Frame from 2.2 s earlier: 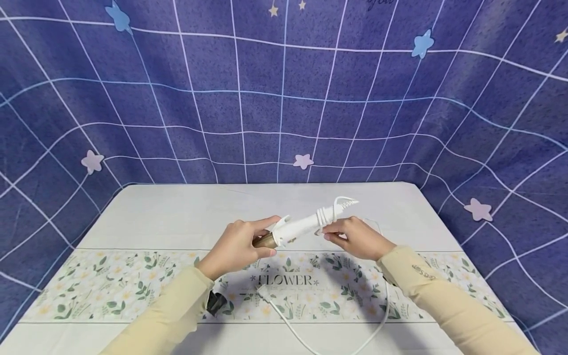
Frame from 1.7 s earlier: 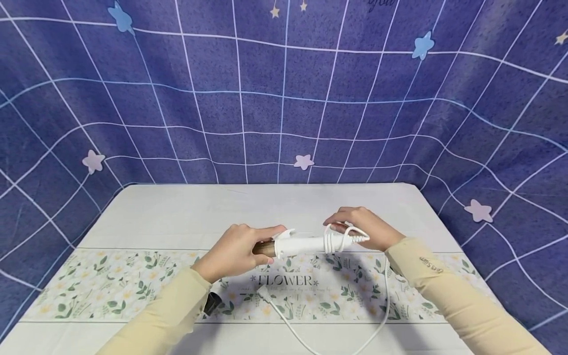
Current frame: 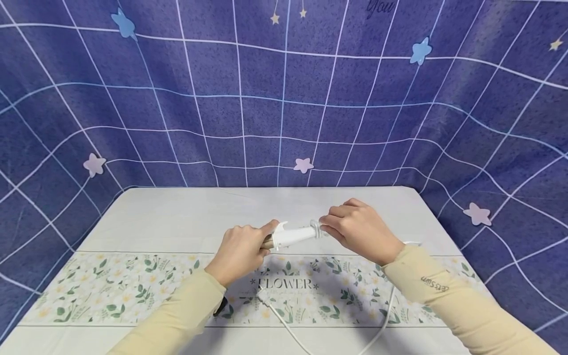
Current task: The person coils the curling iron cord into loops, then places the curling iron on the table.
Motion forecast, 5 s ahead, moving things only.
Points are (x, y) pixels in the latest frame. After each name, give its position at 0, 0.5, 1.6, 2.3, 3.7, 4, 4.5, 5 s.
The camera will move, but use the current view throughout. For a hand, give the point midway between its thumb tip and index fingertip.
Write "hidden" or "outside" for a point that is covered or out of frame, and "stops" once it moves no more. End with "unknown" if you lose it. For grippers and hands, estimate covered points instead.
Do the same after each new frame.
white curling iron with cord: (293, 235) (285, 225) (280, 211) (278, 209) (285, 214) (292, 221) (296, 237) (297, 252)
left hand: (266, 236) (261, 229) (255, 220) (254, 217) (262, 222) (267, 227) (270, 237) (271, 244)
right hand: (316, 224) (309, 223) (307, 238) (309, 242) (316, 235) (316, 229) (321, 219) (318, 226)

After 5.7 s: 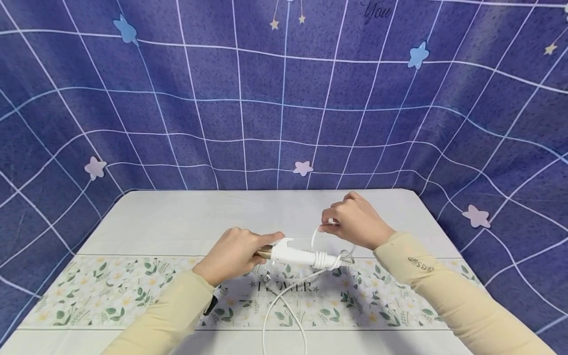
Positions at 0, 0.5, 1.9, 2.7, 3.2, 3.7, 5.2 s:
white curling iron with cord: (295, 255) (292, 248) (278, 210) (280, 208) (288, 219) (295, 240) (294, 251)
left hand: (267, 247) (266, 242) (252, 218) (257, 216) (264, 224) (269, 239) (268, 246)
right hand: (317, 228) (314, 230) (311, 244) (304, 255) (307, 245) (316, 236) (315, 230)

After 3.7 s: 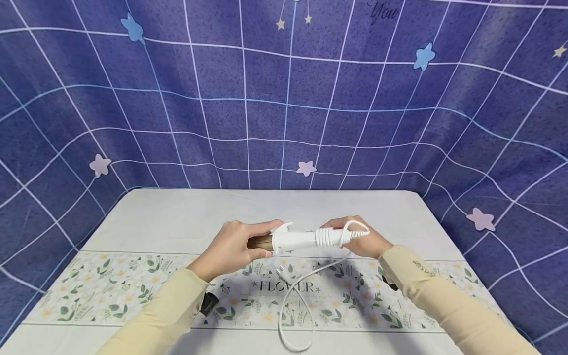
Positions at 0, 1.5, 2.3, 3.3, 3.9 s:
white curling iron with cord: (298, 240) (297, 251) (290, 230) (279, 210) (279, 211)
left hand: (272, 238) (271, 246) (264, 232) (257, 218) (255, 218)
right hand: (319, 236) (318, 231) (307, 238) (307, 240) (309, 249)

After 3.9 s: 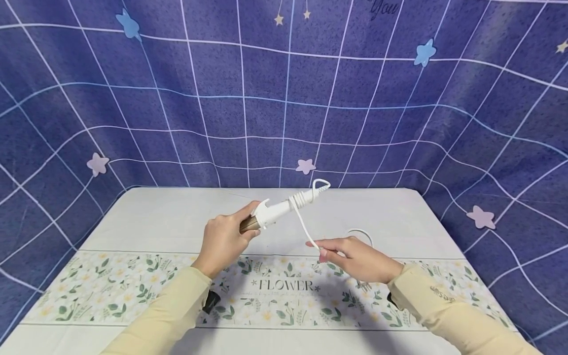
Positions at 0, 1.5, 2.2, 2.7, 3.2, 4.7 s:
white curling iron with cord: (278, 210) (301, 247) (302, 261) (298, 256) (293, 240) (271, 198)
left hand: (254, 217) (276, 243) (276, 252) (273, 250) (269, 238) (248, 206)
right hand: (308, 249) (318, 239) (317, 228) (312, 231) (306, 234) (309, 260)

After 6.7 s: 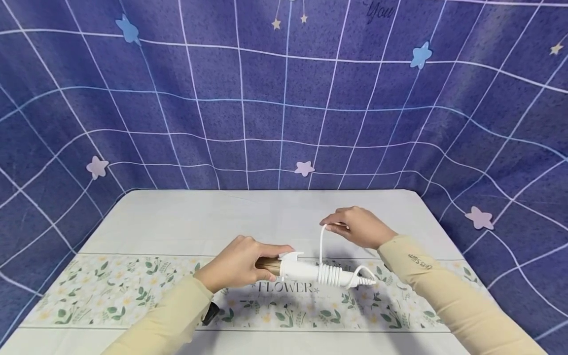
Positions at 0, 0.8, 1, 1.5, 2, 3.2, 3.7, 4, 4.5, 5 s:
white curling iron with cord: (304, 271) (297, 264) (295, 256) (288, 239) (282, 226) (279, 212) (288, 222) (295, 235) (300, 253) (301, 261)
left hand: (280, 265) (272, 260) (269, 253) (264, 243) (259, 231) (257, 220) (264, 228) (272, 239) (276, 251) (278, 256)
right hand: (318, 227) (308, 234) (306, 238) (302, 243) (299, 244) (312, 249) (313, 244) (317, 240) (315, 233) (316, 233)

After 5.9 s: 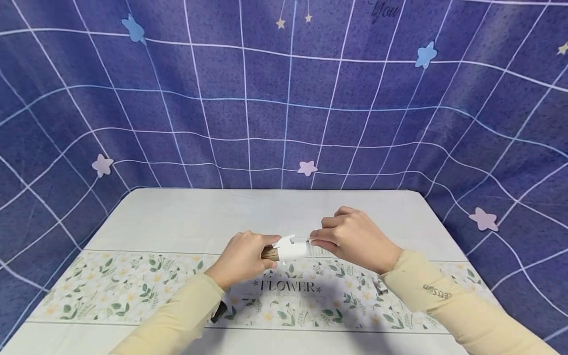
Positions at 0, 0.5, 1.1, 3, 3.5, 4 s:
white curling iron with cord: (298, 249) (295, 247) (288, 227) (302, 249) (305, 267) (301, 265)
left hand: (274, 253) (269, 258) (263, 243) (275, 257) (274, 267) (264, 272)
right hand: (306, 241) (303, 244) (300, 238) (321, 246) (321, 238) (313, 233)

